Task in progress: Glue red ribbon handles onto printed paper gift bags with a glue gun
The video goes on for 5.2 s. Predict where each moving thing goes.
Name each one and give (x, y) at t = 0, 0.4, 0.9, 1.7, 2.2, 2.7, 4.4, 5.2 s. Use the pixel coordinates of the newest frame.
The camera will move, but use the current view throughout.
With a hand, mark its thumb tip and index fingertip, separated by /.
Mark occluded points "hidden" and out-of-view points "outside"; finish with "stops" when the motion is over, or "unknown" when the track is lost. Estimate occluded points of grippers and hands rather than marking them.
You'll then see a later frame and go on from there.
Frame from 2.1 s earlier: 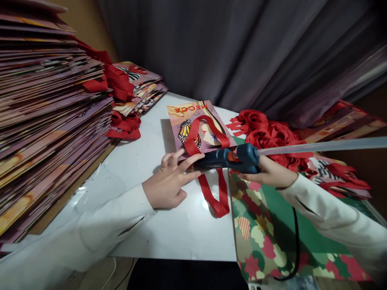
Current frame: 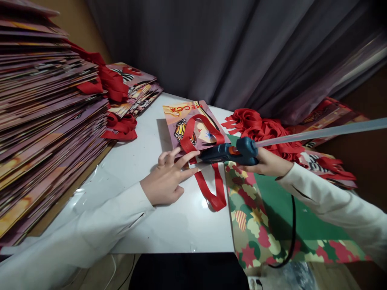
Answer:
blue hot glue gun: (232, 153) (236, 152) (237, 153) (249, 158) (257, 161) (250, 161) hidden (231, 156)
left hand: (178, 185)/(199, 171) (178, 186)/(198, 171) (179, 188)/(198, 173) (184, 190)/(203, 169) (184, 191)/(199, 173) (182, 190)/(199, 173) (186, 192)/(200, 173) (183, 189)/(202, 171)

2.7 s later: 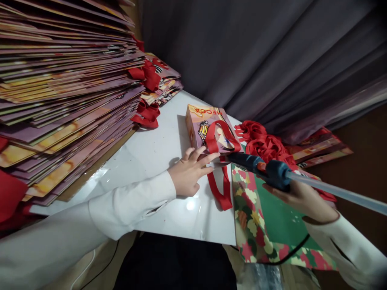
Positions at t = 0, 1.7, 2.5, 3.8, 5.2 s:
blue hot glue gun: (261, 168) hidden (249, 160) (269, 178) (287, 186)
butterfly-print gift bag with red handles: (210, 132) (208, 131) (211, 130) (215, 135) (218, 136)
left hand: (195, 183)/(212, 171) (199, 185)/(212, 171) (197, 183)/(216, 169) (203, 165)/(207, 164) (210, 171)/(216, 164)

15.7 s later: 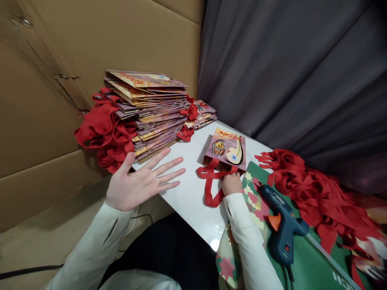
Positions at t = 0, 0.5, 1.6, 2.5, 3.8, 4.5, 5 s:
left hand: (135, 150)/(167, 148) (143, 153)/(173, 153) (149, 226)/(157, 201) (148, 164)/(168, 154) (169, 170)/(197, 162) (186, 188)/(197, 180) (145, 158)/(166, 150)
right hand: (226, 178)/(225, 176) (227, 178)/(225, 175) (226, 177)/(226, 169) (232, 175)/(229, 169) (216, 192)/(214, 197) (253, 210)/(248, 219) (327, 289)/outside

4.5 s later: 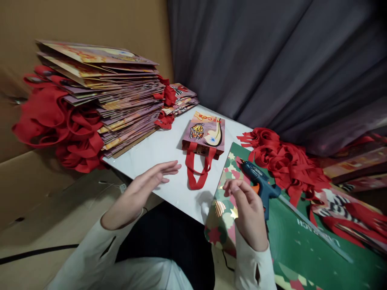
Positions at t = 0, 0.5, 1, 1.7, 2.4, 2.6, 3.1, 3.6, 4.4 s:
left hand: (164, 174)/(178, 165) (109, 147)/(137, 138) (152, 157)/(164, 153) (240, 243)/(252, 204) (186, 174)/(197, 167) (184, 172)/(194, 165) (207, 187)/(218, 177) (259, 235)/(256, 234) (318, 258)/(288, 266)
right hand: (232, 184)/(228, 192) (291, 233)/(281, 247) unknown

